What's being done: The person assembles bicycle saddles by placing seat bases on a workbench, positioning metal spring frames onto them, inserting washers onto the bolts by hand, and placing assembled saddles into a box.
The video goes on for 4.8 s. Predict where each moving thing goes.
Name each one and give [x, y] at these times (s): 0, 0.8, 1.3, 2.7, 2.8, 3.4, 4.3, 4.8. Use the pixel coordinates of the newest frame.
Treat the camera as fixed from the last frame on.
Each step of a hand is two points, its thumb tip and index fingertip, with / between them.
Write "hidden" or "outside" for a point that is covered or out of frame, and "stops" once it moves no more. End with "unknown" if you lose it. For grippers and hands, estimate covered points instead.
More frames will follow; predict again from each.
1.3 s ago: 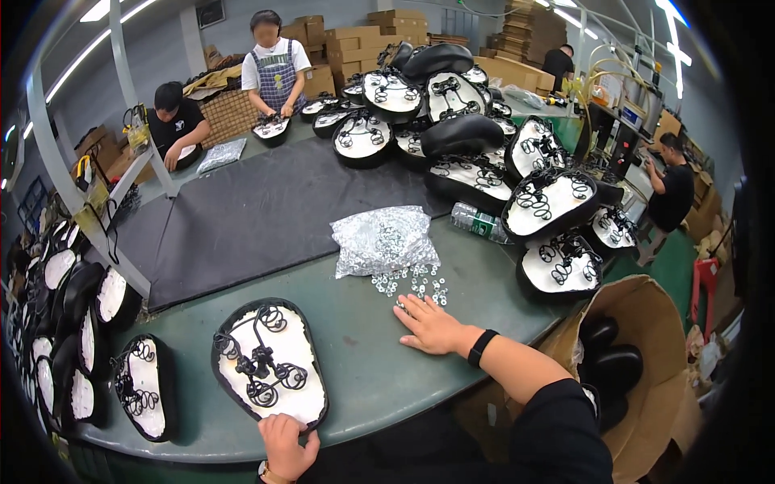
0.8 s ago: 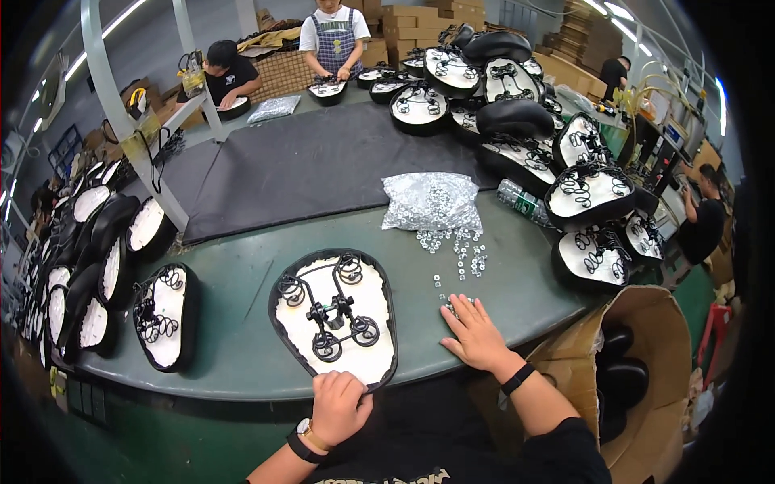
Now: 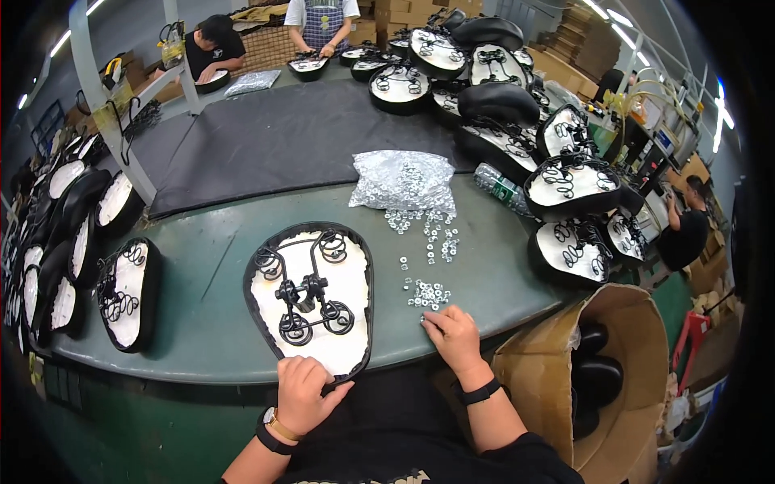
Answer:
single silver washer: [423, 318] [367, 337] [365, 331] hidden hidden hidden hidden hidden
single silver washer: hidden hidden hidden hidden hidden hidden [400, 328] [320, 372]
left hand: [348, 386]/[327, 386] [372, 387]/[346, 336] [376, 386]/[350, 334] [368, 364]/[351, 322] [370, 362]/[353, 321] [364, 370]/[344, 323] [338, 380]/[337, 365] [312, 377]/[306, 369]
right hand: [426, 324]/[427, 317] [370, 340]/[369, 331] [355, 331]/[359, 320] [356, 352]/[358, 333] [359, 351]/[361, 332] [352, 364]/[354, 341] [400, 326]/[402, 326] [327, 374]/[330, 369]

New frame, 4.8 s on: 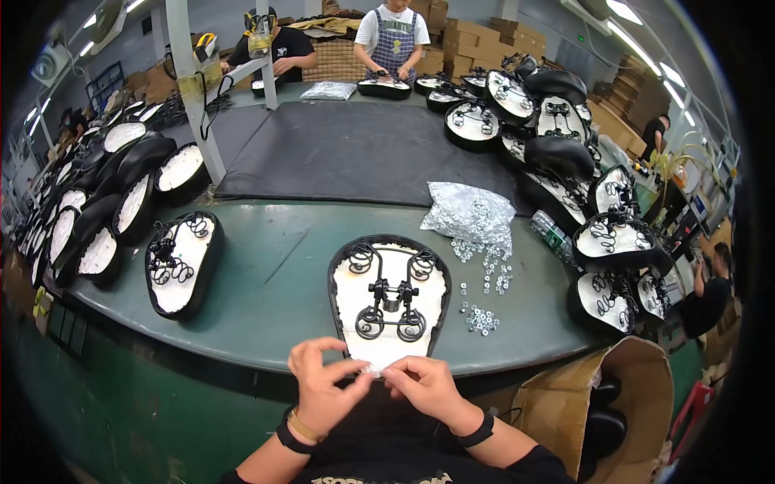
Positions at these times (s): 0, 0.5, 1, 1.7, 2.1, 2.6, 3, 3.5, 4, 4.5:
single silver washer: [375, 373] [359, 336] [362, 334] hidden hidden hidden hidden hidden hidden hidden
left hand: [366, 376]/[363, 368] [359, 338]/[355, 333] [360, 336]/[359, 324] [361, 332]/[359, 323] [363, 343]/[360, 324] [359, 353]/[361, 331] [353, 356]/[347, 317] [359, 356]/[349, 314] [329, 356]/[309, 323] [334, 341]/[308, 309]
right hand: [382, 375]/[384, 372] [379, 354]/[376, 334] [376, 356]/[371, 336] [377, 354]/[377, 334] [379, 352]/[377, 336] [378, 351]/[379, 349] [373, 358]/[369, 339] [369, 360]/[366, 341] [449, 349]/[442, 339] [520, 249]/[508, 225]

